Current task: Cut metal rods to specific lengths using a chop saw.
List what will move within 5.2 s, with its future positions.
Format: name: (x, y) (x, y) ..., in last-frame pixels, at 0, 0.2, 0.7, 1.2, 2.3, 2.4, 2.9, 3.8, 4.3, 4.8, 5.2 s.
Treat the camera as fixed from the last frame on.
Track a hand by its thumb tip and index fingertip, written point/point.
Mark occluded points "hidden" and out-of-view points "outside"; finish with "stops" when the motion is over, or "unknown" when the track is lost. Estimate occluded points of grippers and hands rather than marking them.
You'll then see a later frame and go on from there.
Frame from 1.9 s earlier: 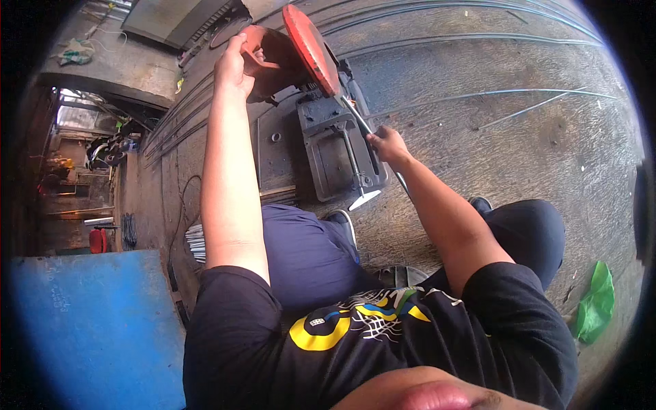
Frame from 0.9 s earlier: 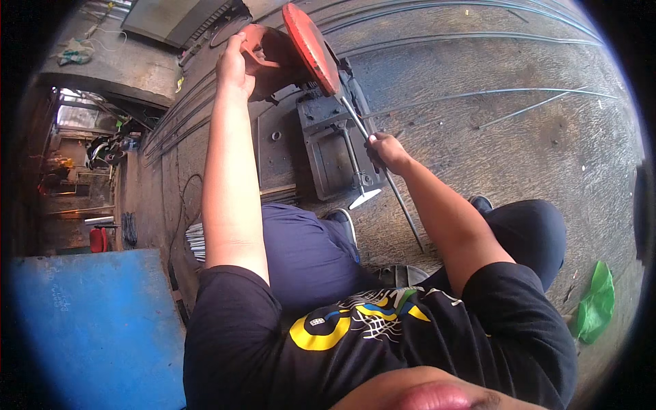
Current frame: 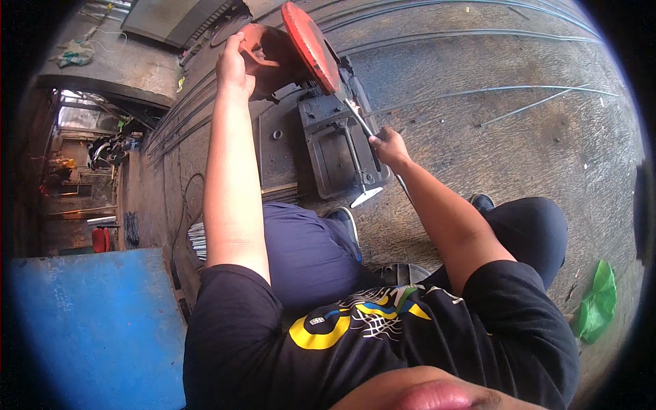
straight steel rod: (387, 159) (387, 162) (386, 164) (385, 163) (388, 162) (388, 162) (386, 164) (383, 164) (385, 164) (393, 160) (393, 134)
left hand: (240, 34)/(249, 34) (239, 34)/(248, 34) (240, 33)/(250, 34) (240, 34)/(249, 36) (240, 34)/(249, 34) (241, 34)/(250, 35) (241, 34)/(249, 35) (240, 34)/(250, 34) (240, 34)/(250, 35) (239, 33)/(249, 32) (233, 26)/(205, 29)
right hand: (369, 137)/(377, 141) (370, 137)/(374, 142) (370, 136)/(370, 144) (365, 139)/(368, 138) (367, 142)/(372, 140) (366, 142)/(372, 139) (369, 138)/(370, 138) (365, 139)/(368, 136) (366, 138)/(369, 136) (378, 127)/(374, 133) (388, 103)/(382, 108)

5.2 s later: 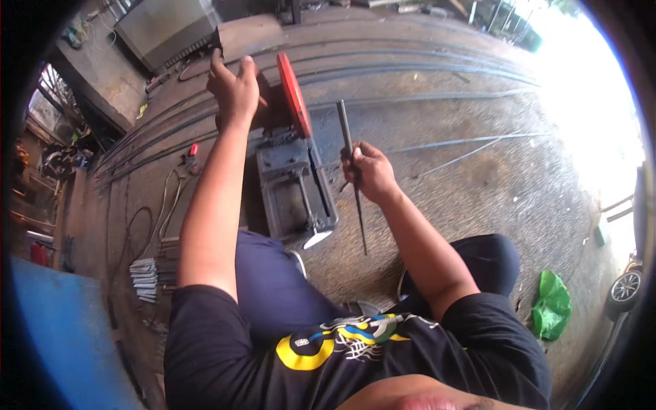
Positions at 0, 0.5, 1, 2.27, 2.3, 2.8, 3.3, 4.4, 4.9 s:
straight steel rod: (355, 174) (305, 168) (281, 182) (262, 141) (264, 140) (246, 87) (357, 107) (317, 137) (339, 186)
left hand: (249, 59)/(223, 52) (292, 146)/(309, 128) (267, 151)/(283, 145) (234, 90)/(236, 93) (238, 91)/(241, 93) (247, 75)/(254, 78) (271, 115)/(288, 115) (341, 147)/(341, 146) (283, 148)/(284, 149)
right hand: (353, 149)/(348, 153) (317, 158)/(311, 157) (291, 181)/(290, 175) (283, 185)/(288, 179) (286, 182)/(291, 176) (316, 147)/(323, 135) (396, 100)/(390, 90) (353, 155)/(352, 164) (340, 185)/(349, 187)

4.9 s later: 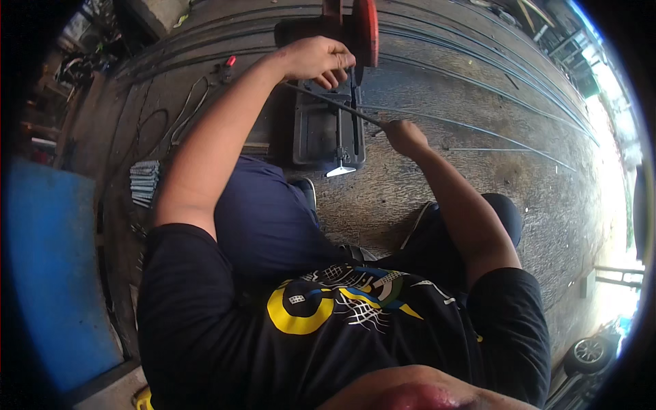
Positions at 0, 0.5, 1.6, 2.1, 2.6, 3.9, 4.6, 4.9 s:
straight steel rod: (381, 125) (394, 148) (388, 143) (393, 149) (363, 113) (367, 75) (400, 110) (380, 146)
left hand: (353, 64)/(348, 67) (299, 75)/(297, 74) (295, 81)/(293, 79) (297, 83)/(296, 81) (311, 114)/(306, 114) (372, 80)/(378, 73) outside outside
right hand: (384, 124)/(389, 130) (403, 150)/(397, 148) (388, 151)/(394, 150) (393, 150)/(398, 149) (365, 121)/(373, 123) (393, 81)/(368, 85) (403, 89)/(390, 100) (379, 125)/(374, 137)

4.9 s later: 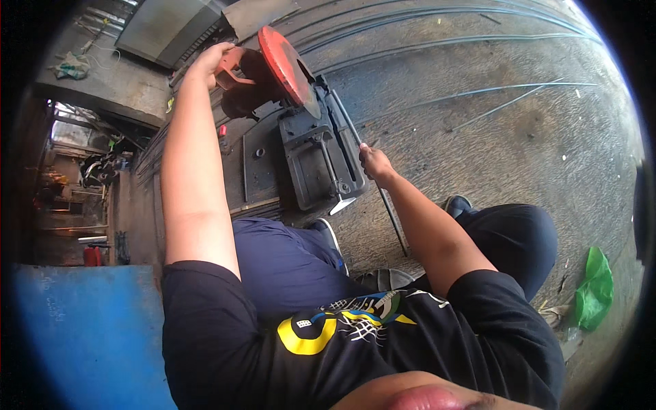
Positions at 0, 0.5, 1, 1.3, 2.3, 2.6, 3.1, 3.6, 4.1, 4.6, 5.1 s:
straight steel rod: (371, 164) (364, 176) stops
right hand: (361, 144)/(362, 158) (355, 156)/(355, 171) stops

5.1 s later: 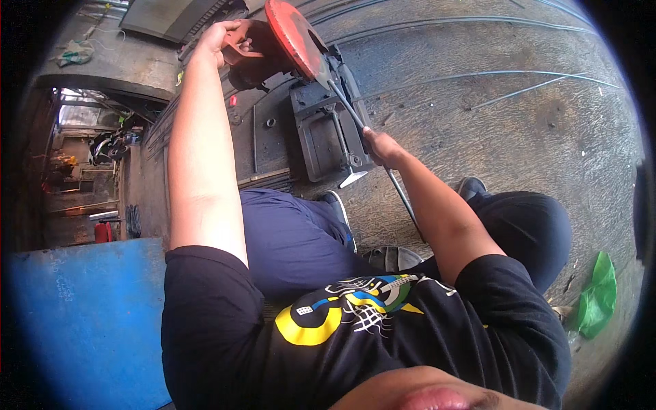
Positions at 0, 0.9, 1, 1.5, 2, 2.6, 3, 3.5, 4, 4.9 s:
right hand: (365, 129)/(367, 145) (363, 135)/(360, 140) (362, 136)/(361, 138) (359, 138)/(364, 136) (365, 130)/(364, 137) (365, 133)/(369, 139) (364, 135)/(372, 136) (365, 128)/(363, 136) (362, 131)/(368, 136) (358, 127)/(367, 130)

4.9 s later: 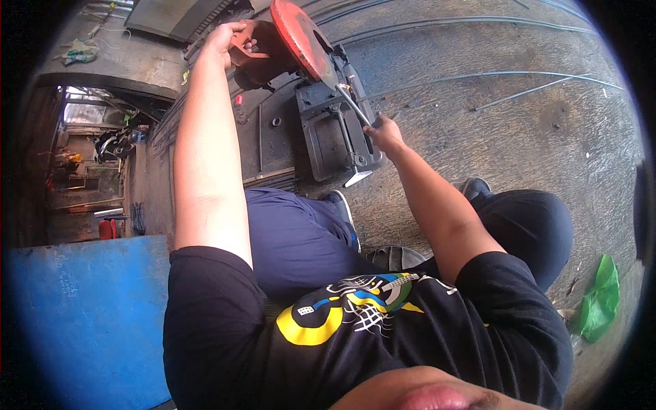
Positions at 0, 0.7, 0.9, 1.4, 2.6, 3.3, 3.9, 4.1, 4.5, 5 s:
straight steel rod: (387, 150) (386, 149) (386, 149) (385, 149) (371, 153) (376, 158) (385, 153) (384, 152) (398, 90) (414, 58)
right hand: (363, 127)/(372, 130) (363, 125)/(367, 130) (362, 126)/(369, 127) (361, 128)/(371, 125) (359, 122)/(353, 131) (359, 132)/(357, 140) (360, 122)/(365, 128) (360, 123)/(366, 129) (383, 85)/(389, 85) (385, 59)/(386, 57)

